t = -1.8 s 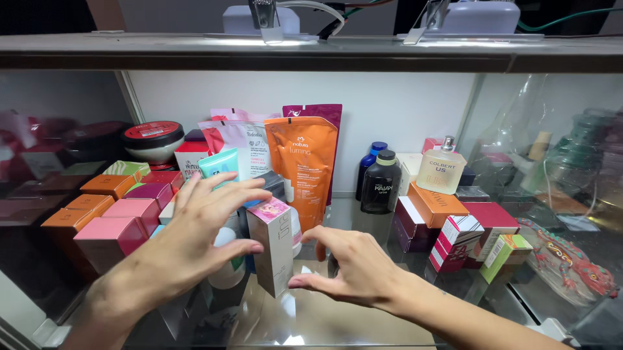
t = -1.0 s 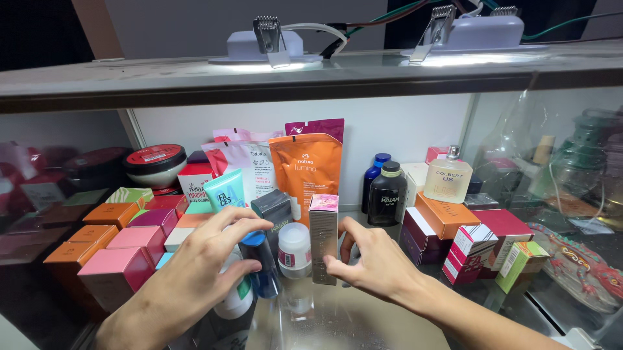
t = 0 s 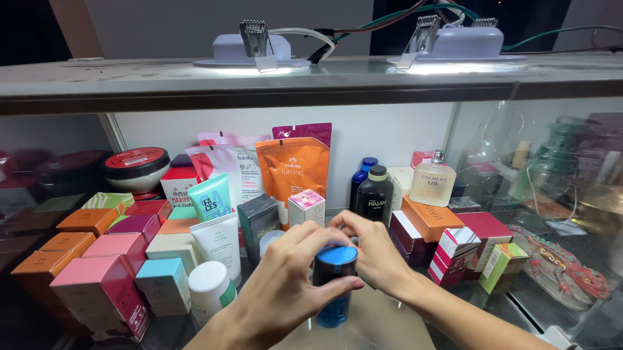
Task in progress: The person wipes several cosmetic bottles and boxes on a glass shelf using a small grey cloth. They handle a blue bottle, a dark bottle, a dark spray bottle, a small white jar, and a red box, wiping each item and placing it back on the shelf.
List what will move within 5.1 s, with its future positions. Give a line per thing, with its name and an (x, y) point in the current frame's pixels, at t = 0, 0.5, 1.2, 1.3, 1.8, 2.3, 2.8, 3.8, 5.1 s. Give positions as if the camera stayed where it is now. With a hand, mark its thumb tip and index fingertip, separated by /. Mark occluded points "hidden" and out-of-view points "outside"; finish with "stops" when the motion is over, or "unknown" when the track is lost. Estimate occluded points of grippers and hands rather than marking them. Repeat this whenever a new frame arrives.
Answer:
dark blue Kaiak spray bottle: (335, 286) (347, 274) (356, 252) (357, 250) (355, 235) (358, 258) (352, 243) (359, 241) (359, 257)
small grey cloth: (356, 234) (376, 206) (370, 222) (365, 223) (370, 255) (362, 219) (371, 264) (369, 266) (379, 226)
left hand: (360, 286)/(350, 247) (373, 286)/(360, 273) (340, 223)/(372, 245) (339, 222)/(371, 244) (342, 219)/(378, 239) (341, 220)/(370, 251) (332, 216)/(369, 246) (341, 219)/(376, 245) (348, 221)/(370, 236)
right hand: (334, 243)/(333, 241) (385, 213)/(375, 184) (382, 236)/(365, 224) (372, 240)/(359, 228) (357, 306)/(340, 294) (382, 241)/(361, 220) (362, 323)/(340, 309) (364, 315)/(340, 301) (384, 260)/(367, 240)

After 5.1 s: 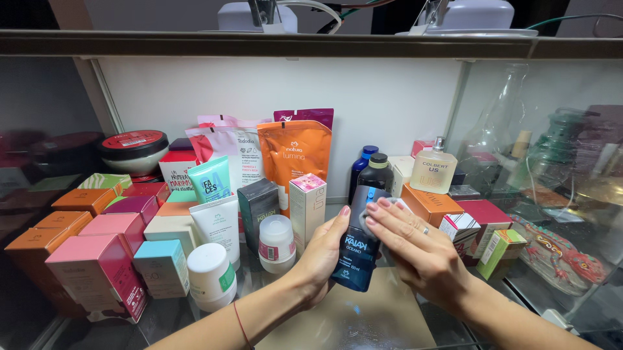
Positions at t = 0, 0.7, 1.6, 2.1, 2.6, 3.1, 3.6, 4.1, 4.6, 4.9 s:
dark blue Kaiak spray bottle: (359, 242) (361, 246) (370, 238) (375, 245) (364, 255) (354, 242) (358, 242) (360, 250) (359, 238) (357, 238)
small grey cloth: (382, 209) (374, 208) (415, 223) (414, 218) (409, 211) (356, 260) (358, 256) (374, 222) (349, 272) (365, 273)
left hand: (349, 207)/(371, 223) (350, 214)/(370, 224) (382, 240)/(379, 219) (378, 235)/(383, 223) (362, 218)/(377, 235) (355, 211)/(364, 227) (365, 217)/(370, 230) (354, 212)/(385, 225) (343, 205)/(379, 234) (341, 202)/(382, 233)
right hand: (385, 243)/(370, 223) (389, 247)/(364, 229) (408, 220)/(391, 206) (423, 217)/(406, 222) (409, 214)/(412, 209) (370, 288)/(356, 279) (377, 276)/(356, 272) (382, 249)/(368, 236) (360, 295)/(347, 294) (380, 303)/(367, 295)

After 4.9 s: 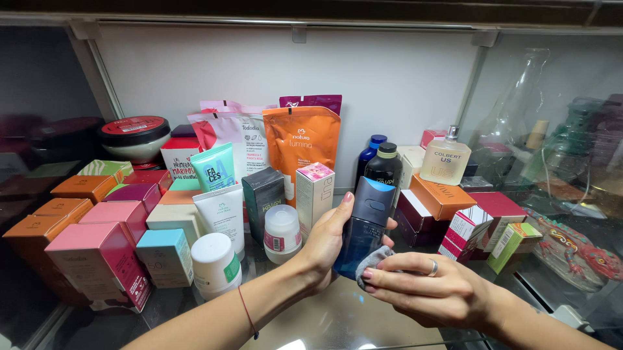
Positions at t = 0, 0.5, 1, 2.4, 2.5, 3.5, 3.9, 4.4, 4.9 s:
dark blue Kaiak spray bottle: (365, 228) (368, 233) (372, 238) (375, 236) (373, 237) (385, 237) (383, 227) (381, 190) (386, 190)
small grey cloth: (373, 264) (380, 269) (392, 211) (420, 241) (419, 270) (451, 241) (424, 204) (442, 197) (439, 191)
left hand: (349, 191)/(391, 224) (354, 194)/(392, 222) (363, 199)/(393, 212) (353, 196)/(371, 209) (356, 199)/(370, 206) (400, 238)/(373, 189) (401, 245)/(360, 185) (393, 260)/(385, 260) (393, 272)/(384, 271)
right hand: (388, 295)/(375, 287) (395, 309)/(374, 298) (411, 237)/(392, 218) (433, 272)/(418, 253) (438, 282)/(410, 300) (419, 216)/(408, 194) (382, 211)/(401, 215) (387, 182)/(381, 156) (397, 179)/(378, 157)

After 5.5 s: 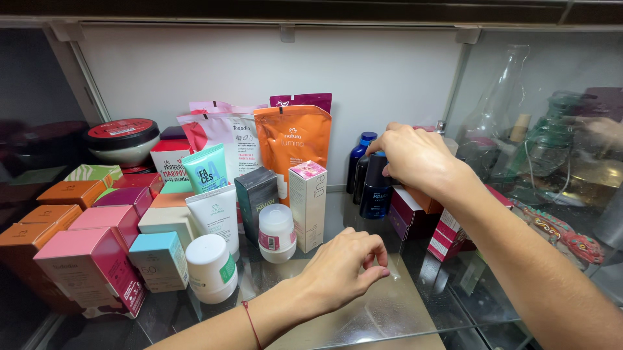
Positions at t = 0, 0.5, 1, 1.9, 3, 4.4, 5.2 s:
small grey cloth: hidden hidden hidden (399, 283) (403, 287) (413, 268) (413, 267)
dark red box: (496, 197) (496, 197) (496, 197) (496, 197) (496, 197) (483, 207) (496, 179)
left hand: (387, 272)/(379, 268) (387, 274)/(380, 269) (388, 273)/(380, 270) (332, 183)/(321, 182) (303, 225)/(282, 205) (411, 286)/(378, 289) (411, 287)/(379, 290)
right hand: (390, 174)/(368, 155) (379, 177)/(373, 153) (374, 174)/(372, 141) (337, 252)/(335, 257) (327, 262)/(337, 258) (488, 227)/(460, 190) (503, 199)/(501, 158)

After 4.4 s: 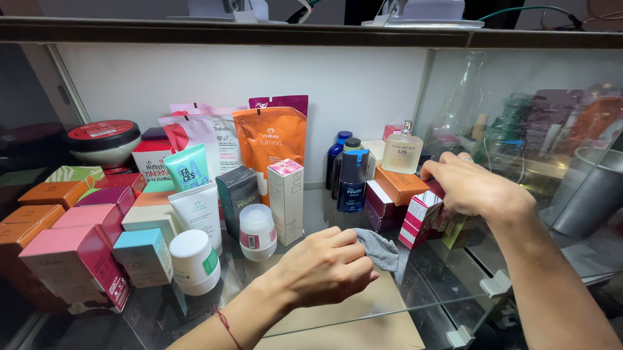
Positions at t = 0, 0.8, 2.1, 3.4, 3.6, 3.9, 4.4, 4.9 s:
small grey cloth: (378, 250) (378, 246) (310, 281) stops
dark red box: (444, 196) (450, 170) (355, 225) (351, 226) (352, 230) (354, 225) (352, 236) (357, 242)
left hand: (378, 267)/(350, 271) (379, 268)/(350, 272) (354, 255)/(339, 198) (339, 252)/(343, 204) (334, 255)/(344, 207) (337, 253)/(338, 205) (332, 259)/(351, 214) (329, 236)/(352, 218)
right hand: (449, 214)/(425, 182) (458, 188)/(455, 151) (356, 243)/(341, 202) (364, 245)/(358, 208) (363, 250)/(365, 212) (362, 242)/(381, 219) (397, 253)/(390, 270) (363, 255)/(350, 233)

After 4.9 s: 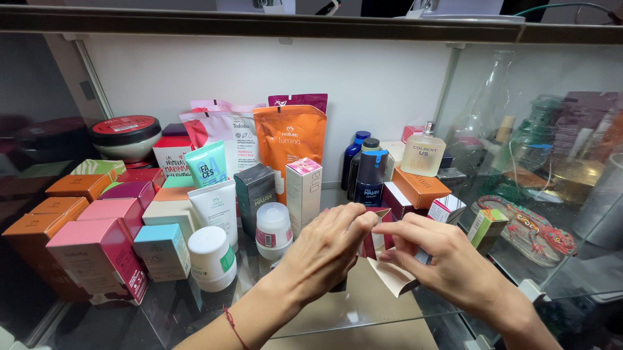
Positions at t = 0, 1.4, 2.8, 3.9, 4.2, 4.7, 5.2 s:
small grey cloth: (338, 286) (338, 286) (338, 286) (338, 286) (337, 275) (380, 261) (375, 222)
dark red box: (378, 243) (382, 236) (369, 209) (396, 198) stops
white roll-on jar with pink label: hidden hidden (454, 165) (346, 196) (337, 194) (349, 205) (348, 214)
left hand: (348, 236)/(373, 218) (359, 237)/(376, 210) (367, 231)/(337, 176) (365, 214)/(343, 182) (359, 209)/(334, 177) (341, 196)/(350, 186) (339, 195)/(357, 202)
right hand: (383, 256)/(371, 234) (386, 250)/(385, 215) (480, 174)/(479, 139) (380, 238)/(389, 235) (327, 301)/(313, 269) (386, 265)/(391, 265) (376, 234)/(362, 217)

